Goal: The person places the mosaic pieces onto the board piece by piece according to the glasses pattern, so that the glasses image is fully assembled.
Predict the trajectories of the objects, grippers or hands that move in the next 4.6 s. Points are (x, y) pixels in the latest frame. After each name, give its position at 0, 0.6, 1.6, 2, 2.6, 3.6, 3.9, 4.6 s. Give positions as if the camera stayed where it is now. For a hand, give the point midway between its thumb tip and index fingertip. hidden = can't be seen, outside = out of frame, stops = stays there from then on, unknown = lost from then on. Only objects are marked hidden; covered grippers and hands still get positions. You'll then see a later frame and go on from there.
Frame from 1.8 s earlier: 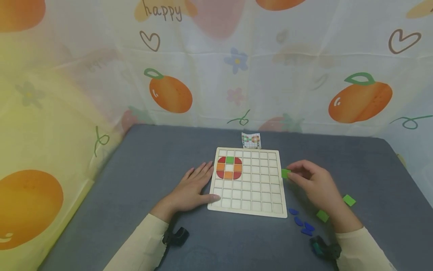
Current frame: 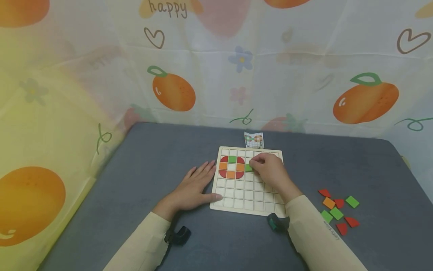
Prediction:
red quarter-circle tile: (325, 193) (325, 193) (325, 193) (325, 193) (325, 193) (325, 190) (326, 187) (308, 183)
right hand: (245, 163) (247, 159) (276, 154) (298, 157) (321, 166) (316, 191) (314, 187) (301, 180)

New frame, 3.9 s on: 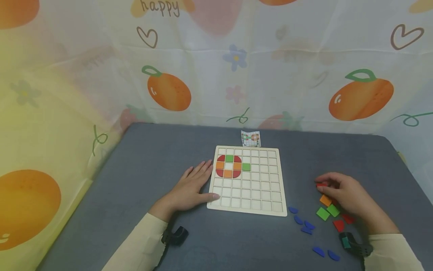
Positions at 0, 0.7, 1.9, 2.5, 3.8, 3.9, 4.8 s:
red quarter-circle tile: (322, 184) (304, 181) (261, 158) (255, 160) stops
right hand: (310, 185) (297, 178) (257, 155) (252, 157) (266, 145) (272, 145) (323, 165)

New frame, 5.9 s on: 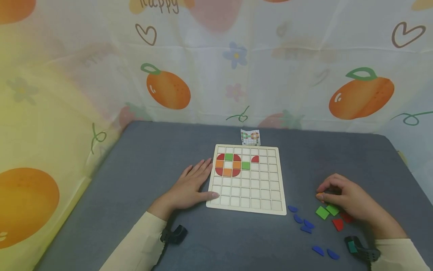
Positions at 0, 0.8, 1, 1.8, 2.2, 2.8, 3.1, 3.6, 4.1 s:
orange square tile: (321, 196) (322, 193) (323, 190) (314, 181) (304, 173) (283, 154) (275, 146) (268, 154) (263, 160)
right hand: (312, 194) (315, 193) (314, 191) (306, 177) (298, 168) (279, 150) (272, 143) (265, 150) (262, 155)

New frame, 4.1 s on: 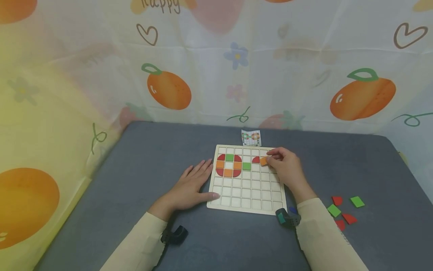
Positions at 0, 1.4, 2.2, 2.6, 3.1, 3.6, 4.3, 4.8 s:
right hand: (263, 155) (261, 158) (266, 145) (283, 135) (304, 140) (328, 158) (327, 180) (322, 192)

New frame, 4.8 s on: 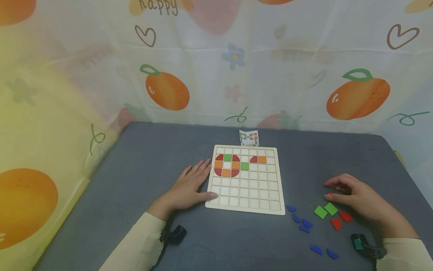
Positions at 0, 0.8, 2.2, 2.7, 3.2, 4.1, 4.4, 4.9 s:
red quarter-circle tile: (332, 196) (329, 190) (305, 167) (289, 153) (275, 154) (270, 160) stops
right hand: (320, 191) (318, 192) (297, 167) (281, 155) (273, 153) (269, 158) stops

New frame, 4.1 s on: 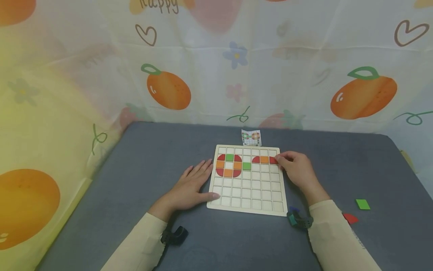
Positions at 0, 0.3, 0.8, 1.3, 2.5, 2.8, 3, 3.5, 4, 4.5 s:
green square tile: (363, 204) (363, 204) (363, 204) (363, 204) (363, 204) (363, 204) (363, 204) (364, 205) (353, 194) (303, 175)
right hand: (271, 158) (271, 158) (271, 155) (281, 140) (347, 170) (347, 184) (346, 194) (351, 204) (339, 191) (296, 172)

